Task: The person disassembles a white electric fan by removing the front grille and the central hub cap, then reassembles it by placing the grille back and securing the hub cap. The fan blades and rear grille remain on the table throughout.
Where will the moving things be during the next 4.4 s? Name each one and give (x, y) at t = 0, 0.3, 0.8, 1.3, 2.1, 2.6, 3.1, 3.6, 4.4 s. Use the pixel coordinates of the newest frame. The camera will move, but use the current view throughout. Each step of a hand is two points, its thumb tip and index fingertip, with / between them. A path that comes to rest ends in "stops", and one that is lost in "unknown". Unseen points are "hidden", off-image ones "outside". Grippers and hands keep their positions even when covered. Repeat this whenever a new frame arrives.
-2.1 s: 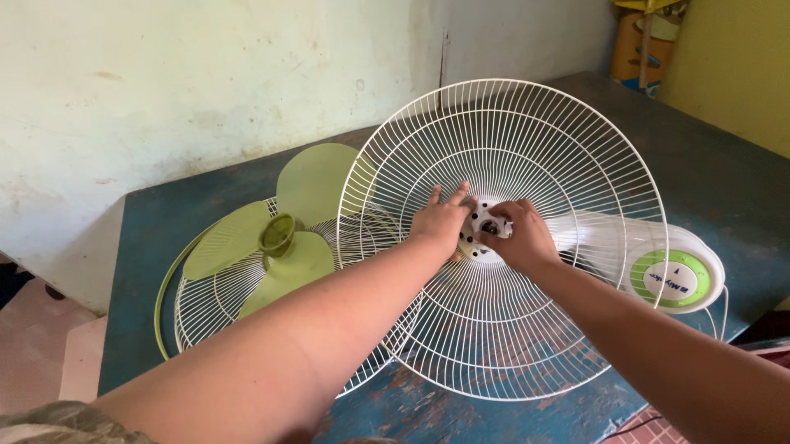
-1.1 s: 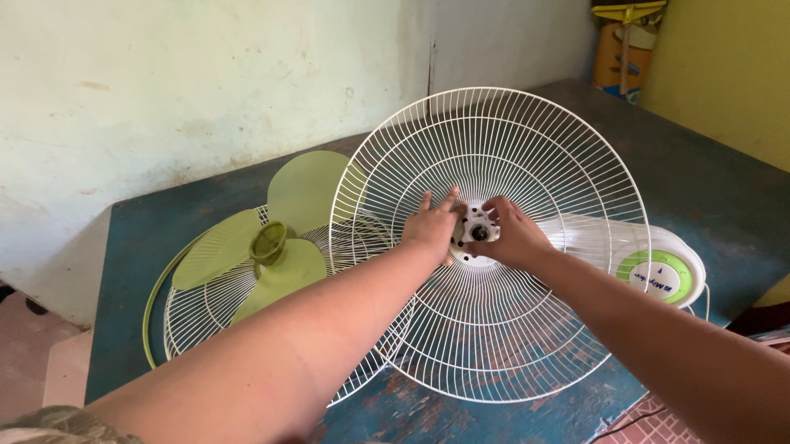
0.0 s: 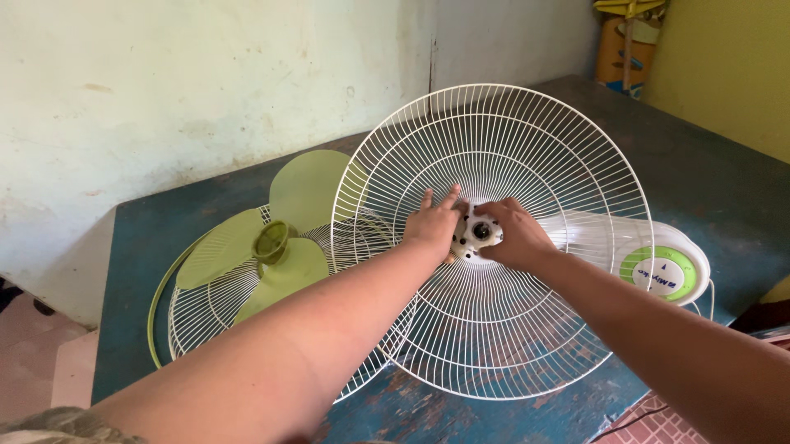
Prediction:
right hand: (481, 259)/(481, 214) (470, 247)/(489, 213) (466, 249)/(495, 216) (469, 259)/(491, 204) (462, 248)/(481, 217) (465, 247)/(489, 213) (468, 252)/(487, 209) (468, 254)/(483, 210) (468, 245)/(487, 213)

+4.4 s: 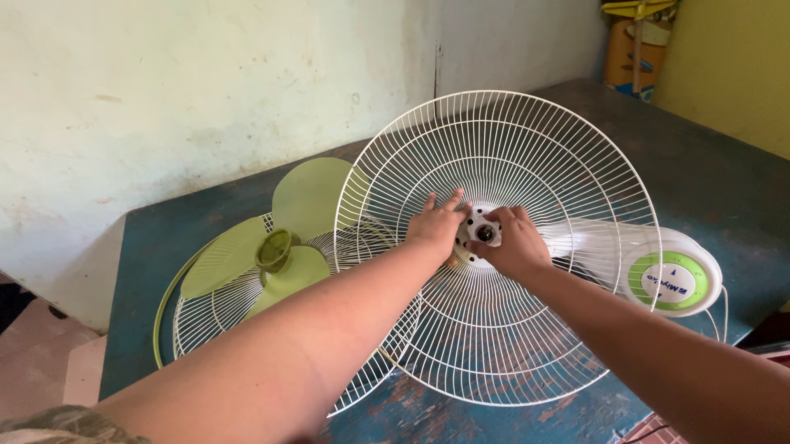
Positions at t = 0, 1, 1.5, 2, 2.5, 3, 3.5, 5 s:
white plastic lock nut: (486, 233) (486, 230) (483, 230) (484, 229) (483, 227) (483, 228) (484, 227) (485, 198)
white wire rear fan grille: (492, 242) (493, 240) (491, 241) (491, 241) (490, 239) (492, 239) (494, 239) (493, 208)
left hand: (442, 265)/(472, 206) (440, 260)/(469, 209) (439, 261)/(468, 210) (438, 260)/(468, 206) (439, 259)/(470, 202) (437, 256)/(470, 200) (440, 259)/(469, 206) (417, 245)/(411, 221)
right hand: (472, 250)/(491, 218) (470, 251)/(494, 213) (480, 253)/(477, 213) (479, 253)/(479, 212) (477, 250)/(484, 211) (476, 256)/(479, 214) (474, 253)/(487, 209) (475, 212)/(484, 189)

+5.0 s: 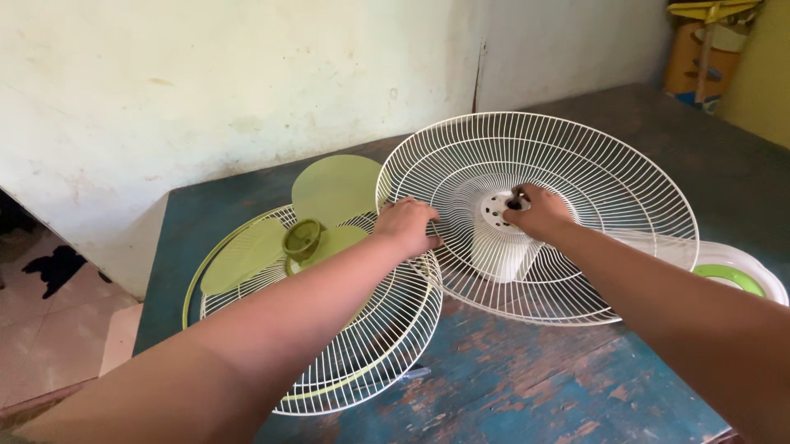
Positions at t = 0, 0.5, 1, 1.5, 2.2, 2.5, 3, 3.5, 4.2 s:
white plastic lock nut: (517, 205) (520, 201) (520, 196) (525, 185) (480, 142) (419, 146) (325, 153) (268, 185) (281, 246)
left hand: (441, 247)/(437, 222) (450, 243)/(442, 221) (450, 242)/(441, 222) (453, 234)/(446, 213) (447, 178)/(432, 158) (394, 182)/(389, 167) (289, 151)/(290, 140) (244, 183)/(243, 173) (255, 245)/(251, 237)
right hand: (505, 218)/(517, 194) (505, 219)/(523, 179) (508, 209)/(528, 165) (512, 198)/(537, 152) (473, 171)/(493, 100) (415, 178)/(417, 97) (311, 189)/(301, 110) (257, 217)/(235, 158) (278, 251)/(273, 228)

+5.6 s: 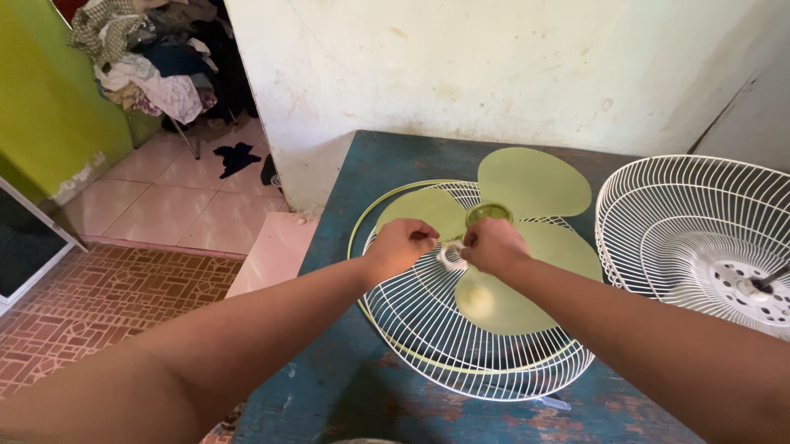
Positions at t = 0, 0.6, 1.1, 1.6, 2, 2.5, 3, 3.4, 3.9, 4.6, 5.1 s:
white wire rear fan grille: (734, 271) (734, 271) (734, 271) (734, 271) (734, 271) (734, 271) (734, 271) (734, 271) (748, 279) (758, 266) outside
green three-blade fan propeller: (490, 224) (494, 225) (509, 227) stops
left hand: (432, 243)/(434, 237) (444, 235)/(445, 229) (499, 190)/(500, 178) (605, 194)/(607, 177) (691, 243)/(697, 224) (716, 292)/(722, 275) (688, 314)/(693, 297) (685, 311)/(686, 299) (682, 295)/(674, 286) (648, 276)/(632, 236) (643, 230)/(608, 179)
right hand: (466, 255)/(468, 247) (479, 235)/(476, 224) (555, 209)/(553, 192) (701, 227)/(701, 202) outside outside outside outside outside outside outside

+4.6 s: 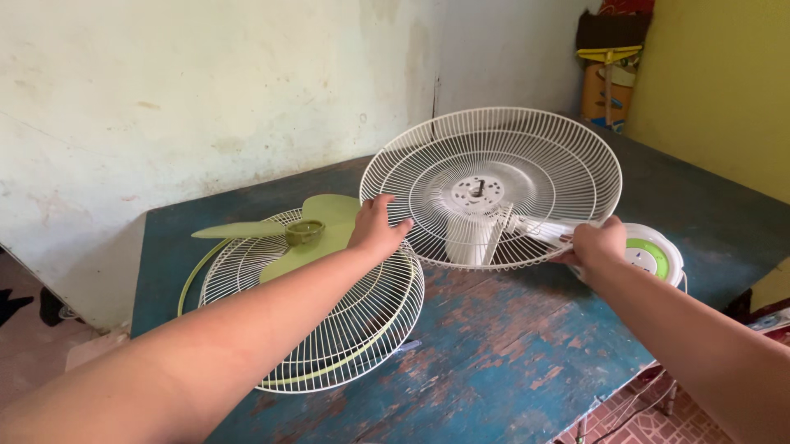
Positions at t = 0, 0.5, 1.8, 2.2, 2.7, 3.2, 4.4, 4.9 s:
white wire rear fan grille: (485, 190) (484, 154) (425, 133) (456, 135) (530, 129) (578, 144) (625, 191) (611, 207)
left hand: (409, 221)/(391, 198) (392, 191)/(356, 164) (330, 178)/(292, 163) (366, 178)/(334, 163) (458, 161)/(423, 146) (518, 163)/(487, 154) (578, 189)/(550, 184) (567, 197)/(539, 194)
right hand: (579, 233)/(584, 217) (580, 210)/(578, 192) (529, 191)/(525, 183) (567, 193)/(563, 187) (660, 168)/(649, 166) (712, 165)/(700, 170) (683, 219)/(678, 219) (660, 252)/(648, 254)

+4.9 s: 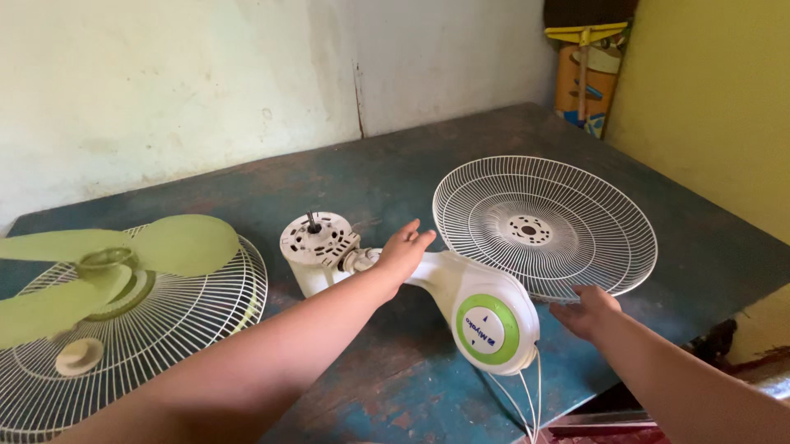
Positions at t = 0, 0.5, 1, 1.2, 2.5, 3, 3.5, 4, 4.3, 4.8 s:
left hand: (432, 233)/(415, 222) (385, 253)/(371, 237) (281, 282)/(263, 247) (238, 300)/(210, 254) (120, 396)/(63, 321) (32, 420)/outside (105, 373)/(52, 298) (210, 310)/(178, 242) (248, 290)/(223, 225) (296, 262)/(283, 212)
right hand: (578, 291)/(570, 290) (571, 272)/(602, 246) (482, 300)/(481, 242) (410, 342)/(403, 274) (321, 389)/(314, 302) (236, 403)/(219, 310) (283, 374)/(273, 282) (362, 337)/(366, 252) (379, 313)/(390, 236) (377, 286)/(386, 235)

